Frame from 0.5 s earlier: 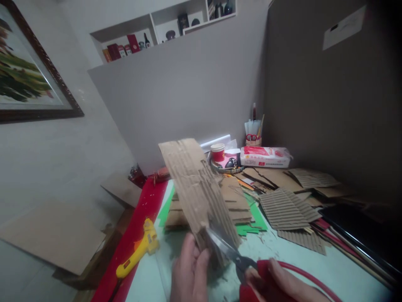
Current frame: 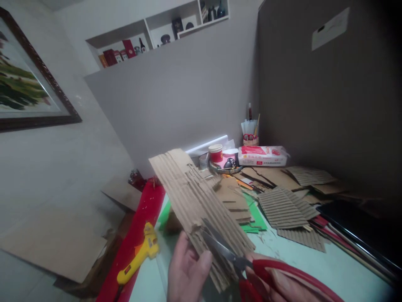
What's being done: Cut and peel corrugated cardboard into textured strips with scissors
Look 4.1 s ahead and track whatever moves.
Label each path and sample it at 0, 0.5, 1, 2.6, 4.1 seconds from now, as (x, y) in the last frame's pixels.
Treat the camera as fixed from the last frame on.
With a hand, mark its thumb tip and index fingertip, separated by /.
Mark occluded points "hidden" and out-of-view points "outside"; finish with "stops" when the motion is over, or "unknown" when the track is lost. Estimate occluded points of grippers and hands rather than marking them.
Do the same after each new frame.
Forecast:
long corrugated cardboard piece: (198, 214) (192, 216) (224, 246) (240, 255) (209, 228)
red-handled scissors: hidden (269, 248) (264, 244) (270, 241) (258, 235)
left hand: (206, 243)/(199, 222) (190, 231)/(189, 219) (215, 250)/(219, 255) (234, 270)/(233, 291) (208, 249)/(204, 227)

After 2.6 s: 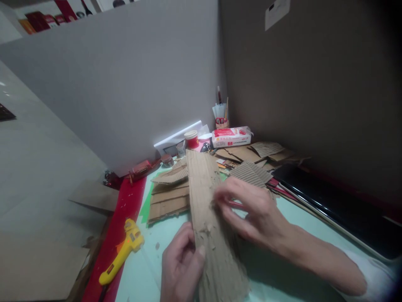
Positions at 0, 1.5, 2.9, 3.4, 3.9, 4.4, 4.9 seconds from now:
long corrugated cardboard piece: (212, 225) (186, 209) (175, 197) (175, 200) (177, 201) (178, 202) (190, 201)
red-handled scissors: (235, 206) (231, 205) hidden (230, 237) (231, 233) (233, 232) (237, 226)
left hand: (208, 238)/(209, 255) (186, 228)/(181, 209) (182, 222)/(179, 211) (190, 223)/(185, 214) unknown
right hand: (225, 200)/(220, 208) (235, 211)/(227, 211) unknown

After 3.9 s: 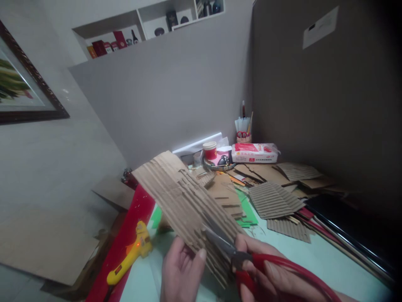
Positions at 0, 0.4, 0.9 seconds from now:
long corrugated cardboard piece: (192, 214) (193, 215) (206, 216)
red-handled scissors: (252, 267) (255, 266) (259, 260)
right hand: (259, 260)/(243, 271) (260, 258)/(248, 269) (271, 253)/(250, 255)

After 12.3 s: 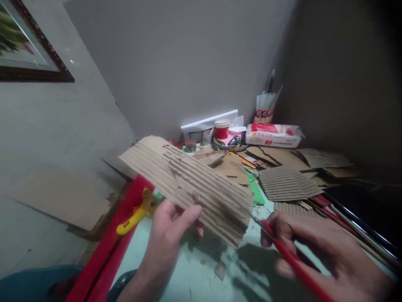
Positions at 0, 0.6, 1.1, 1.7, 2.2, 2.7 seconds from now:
long corrugated cardboard piece: (192, 186) (185, 186) (187, 190) (188, 191) (187, 190) (178, 191)
red-handled scissors: (276, 242) (264, 225) (262, 229) (250, 226) (262, 206) hidden
left hand: (202, 204)/(200, 207) (206, 204)/(202, 213) (219, 215)/(214, 227) (226, 225)/(227, 241) (220, 214)/(220, 228) (218, 216)/(222, 224)
right hand: (264, 257)/(287, 260) (267, 230)/(267, 240) (263, 235)/(261, 244) (259, 244)/(250, 247) (265, 215)/(258, 211) unknown

